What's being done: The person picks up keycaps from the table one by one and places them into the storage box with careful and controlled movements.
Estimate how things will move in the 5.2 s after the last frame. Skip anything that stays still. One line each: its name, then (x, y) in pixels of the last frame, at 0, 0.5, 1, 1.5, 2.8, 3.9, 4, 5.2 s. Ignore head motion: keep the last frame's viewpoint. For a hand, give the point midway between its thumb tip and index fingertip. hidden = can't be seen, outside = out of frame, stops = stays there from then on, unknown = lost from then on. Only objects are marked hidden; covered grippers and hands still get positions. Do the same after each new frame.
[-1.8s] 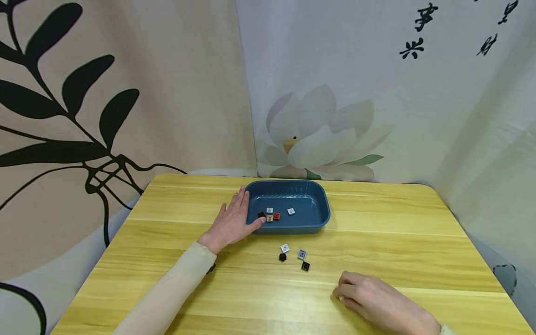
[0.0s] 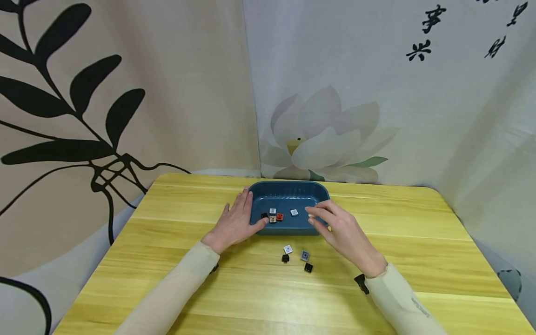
beige keycap: (312, 216) (309, 205) (307, 202) (304, 208) (302, 213) stops
right hand: (302, 217) (299, 206) (298, 202) (297, 207) (300, 215) (298, 272) (297, 274) (305, 277)

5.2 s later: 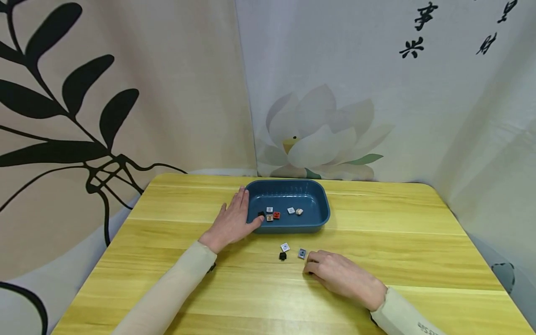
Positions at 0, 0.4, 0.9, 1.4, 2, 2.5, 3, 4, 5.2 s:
black keycap: hidden (309, 272) (312, 248) (308, 230) (304, 215) (300, 208) (298, 208) (299, 215) (299, 218)
right hand: (302, 274) (302, 274) (305, 249) (301, 230) (296, 217) (292, 209) (289, 208) (291, 209) (287, 243)

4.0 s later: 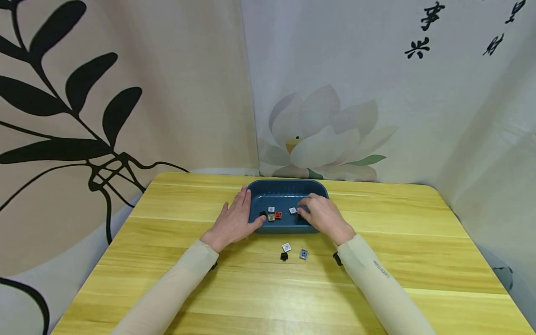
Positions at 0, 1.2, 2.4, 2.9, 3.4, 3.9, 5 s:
gray-blue keycap: (303, 254) hidden (304, 256) (304, 258) (306, 248) (305, 235) (300, 218)
right hand: (293, 209) (289, 243) (295, 259) (298, 259) (298, 249) (297, 236) (292, 220)

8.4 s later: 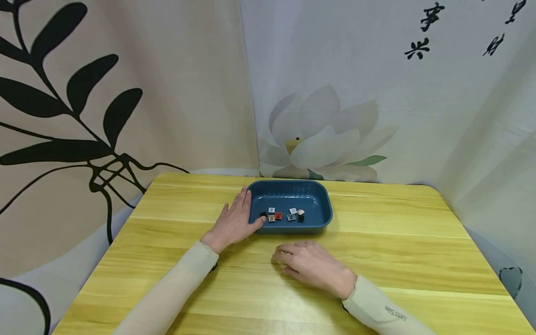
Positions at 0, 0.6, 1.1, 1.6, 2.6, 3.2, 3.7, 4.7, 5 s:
black keycap: (285, 258) (286, 260) (287, 262) (294, 249) (310, 219) (312, 203) (306, 199) (305, 204) (305, 206)
right hand: (273, 264) (279, 264) (282, 263) (286, 250) (302, 222) (304, 205) (298, 200) (298, 204) (298, 206)

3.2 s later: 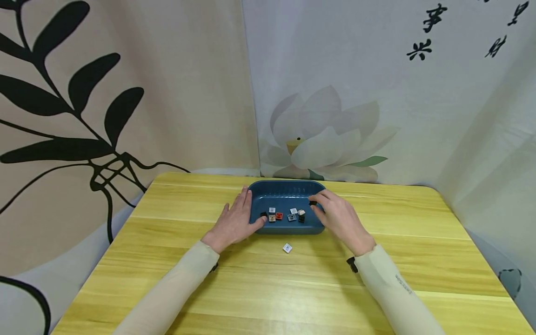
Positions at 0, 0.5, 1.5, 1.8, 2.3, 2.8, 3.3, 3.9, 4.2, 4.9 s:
right hand: (305, 205) (299, 201) (299, 204) (299, 207) (300, 206) (291, 225) (278, 248) (274, 257) (277, 256) (285, 259)

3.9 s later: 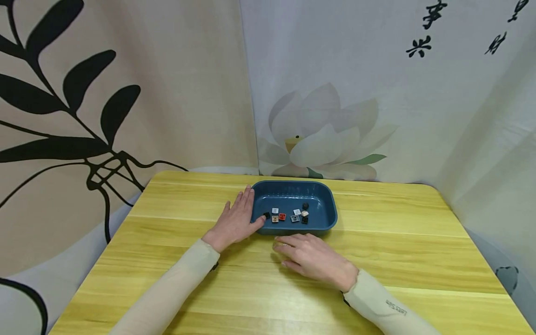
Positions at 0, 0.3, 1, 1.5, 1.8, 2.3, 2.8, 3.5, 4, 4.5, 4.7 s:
white keycap: hidden hidden hidden hidden hidden (287, 234) (288, 217) (289, 202) (287, 202) (287, 206) (287, 206)
right hand: (273, 256) (276, 255) (284, 258) (285, 258) (280, 255) (280, 235) (281, 218) (280, 204) (277, 203) (279, 206) (279, 207)

